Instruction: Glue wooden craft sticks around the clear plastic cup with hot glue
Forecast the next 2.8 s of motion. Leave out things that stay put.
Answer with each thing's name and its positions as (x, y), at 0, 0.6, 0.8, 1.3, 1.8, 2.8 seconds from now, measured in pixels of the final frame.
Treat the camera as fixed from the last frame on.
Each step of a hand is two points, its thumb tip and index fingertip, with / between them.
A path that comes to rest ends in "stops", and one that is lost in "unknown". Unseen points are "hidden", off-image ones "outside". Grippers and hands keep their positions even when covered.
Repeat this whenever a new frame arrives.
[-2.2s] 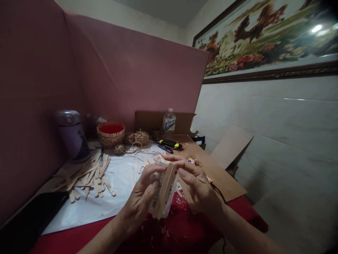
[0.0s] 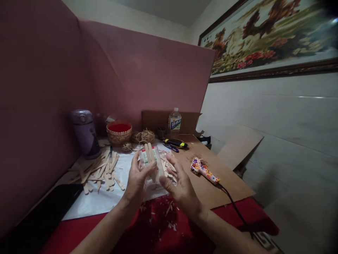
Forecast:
clear plastic cup with wooden craft sticks: (152, 164) (150, 163) (151, 162) (152, 163) (151, 167) (158, 174)
left hand: (155, 160)/(143, 148) (156, 161)/(145, 150) (155, 162)/(143, 151) (155, 161)/(144, 151) (154, 160)/(150, 154) (162, 170)/(157, 160)
right hand: (160, 176)/(164, 155) (154, 175)/(156, 161) (155, 175)/(155, 162) (155, 177)/(155, 165) (163, 141)/(155, 146) (162, 152)/(161, 160)

